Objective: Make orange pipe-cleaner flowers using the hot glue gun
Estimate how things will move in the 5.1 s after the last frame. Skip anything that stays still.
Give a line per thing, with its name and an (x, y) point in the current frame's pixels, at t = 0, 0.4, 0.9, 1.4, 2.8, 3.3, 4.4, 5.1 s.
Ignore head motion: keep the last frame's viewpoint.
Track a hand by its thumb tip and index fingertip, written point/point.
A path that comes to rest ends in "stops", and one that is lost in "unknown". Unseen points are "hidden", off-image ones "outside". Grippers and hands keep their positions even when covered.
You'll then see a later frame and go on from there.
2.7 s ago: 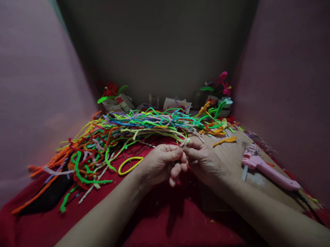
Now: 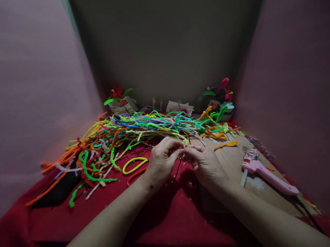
thin wire stem with white stamen tip: (179, 163) (177, 169) (174, 183) (174, 182) (174, 182) (180, 187) (186, 193) (186, 184)
scissors with yellow and red handles: (141, 167) (141, 167) (147, 165) (145, 167) (158, 174) (155, 172) hidden (143, 169)
left hand: (183, 149)/(184, 148) (182, 148)/(180, 154) (150, 157)/(150, 158) (135, 173)/(139, 168) (149, 180)/(155, 168) (144, 179)/(152, 167) unknown
right hand: (185, 149)/(185, 152) (183, 150)/(182, 153) (182, 152)/(184, 156) (183, 152)/(183, 155) (182, 154)/(182, 157) (182, 154)/(182, 159) (180, 160)/(180, 164) (184, 154)/(185, 158)

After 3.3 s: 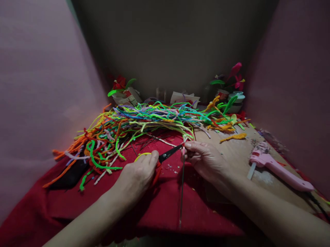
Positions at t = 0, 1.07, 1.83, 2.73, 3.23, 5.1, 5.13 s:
thin wire stem with white stamen tip: (183, 177) (189, 183) (189, 175) (186, 156) (183, 155) (169, 148) (169, 148)
scissors with yellow and red handles: (158, 162) hidden (147, 159) (138, 161) stops
right hand: (186, 145)/(185, 150) (183, 151)/(183, 155) (188, 145)/(189, 149) (189, 141)/(190, 146) (188, 142)/(190, 143) (242, 129)/(236, 129) (243, 131)/(237, 130)

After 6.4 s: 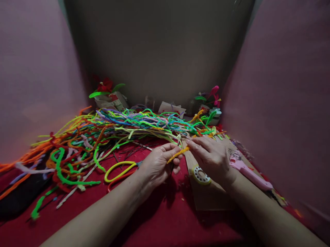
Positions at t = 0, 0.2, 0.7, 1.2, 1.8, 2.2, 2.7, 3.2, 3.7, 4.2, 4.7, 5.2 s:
thin wire stem with white stamen tip: (173, 161) (174, 163) (178, 164) (175, 164) (162, 158) (160, 162) (157, 160) (165, 149) stops
orange pipe-cleaner petal: (178, 154) (179, 154) (188, 153) (188, 153) (187, 159) (190, 163) (191, 166) (184, 170) (186, 158) (189, 158) (187, 162) (192, 170)
left hand: (181, 148)/(179, 151) (182, 149)/(182, 152) (188, 154)/(184, 157) (187, 152)/(184, 156) (172, 145)/(169, 150) (172, 146)/(169, 150) (162, 147)/(162, 149) (189, 160)/(185, 165) (190, 160)/(184, 164) (192, 164)/(189, 164) (189, 157)/(187, 162) (192, 164)/(190, 170)
right hand: (192, 148)/(186, 142) (193, 151)/(187, 146) (194, 154)/(188, 147) (194, 151)/(188, 146) (198, 149)/(188, 147) (196, 152)/(186, 150) (195, 155)/(186, 151) (191, 159)/(186, 161) (196, 153)/(188, 147) (190, 155)/(188, 150) (191, 154)/(187, 153) (192, 160)/(186, 162)

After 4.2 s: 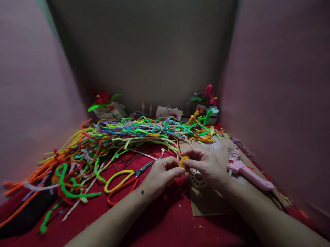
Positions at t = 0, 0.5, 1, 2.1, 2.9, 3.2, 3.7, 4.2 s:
orange pipe-cleaner petal: (181, 165) (178, 170) (182, 177) (174, 172) (179, 169) (174, 168) (180, 163) (166, 154)
pink hot glue gun: (244, 170) (244, 170) (244, 170) (235, 162) (253, 156) (209, 141) (210, 147) (206, 132)
left hand: (186, 170)/(183, 171) (182, 163)/(181, 169) (186, 171)/(184, 177) (179, 162)/(176, 168) (181, 161)/(179, 163) (175, 161)/(174, 163) (184, 158)/(185, 158) (168, 148)/(168, 150)
right hand: (183, 162)/(181, 157) (183, 161)/(180, 160) (185, 166)/(179, 169) (238, 165)/(231, 149) (243, 162)/(235, 152) (203, 145)/(198, 145) (207, 149)/(201, 149) (205, 136)/(199, 139)

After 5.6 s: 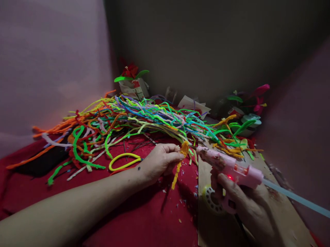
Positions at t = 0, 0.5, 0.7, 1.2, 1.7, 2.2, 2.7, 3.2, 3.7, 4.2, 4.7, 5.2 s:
pink hot glue gun: (232, 173) (232, 173) (231, 173) (232, 174) (232, 175) (232, 176) (232, 176) (230, 177) (231, 176) (228, 179) stops
right hand: (219, 175)/(212, 171) (217, 175)/(212, 168) (216, 178)/(211, 171) (214, 178)/(210, 173) (213, 179)/(208, 156) (214, 179)/(208, 155) (215, 178)/(210, 155) (214, 180)/(208, 157) (213, 179)/(206, 156) (213, 182)/(208, 159) (212, 179)/(204, 156) (212, 181)/(206, 159)

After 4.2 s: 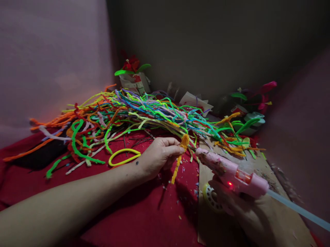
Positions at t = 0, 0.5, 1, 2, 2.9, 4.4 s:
right hand: (215, 180)/(211, 157) (215, 177)/(207, 153) (214, 179)/(209, 156) (215, 180)/(210, 156) (216, 179)/(211, 155) (210, 183)/(205, 160)

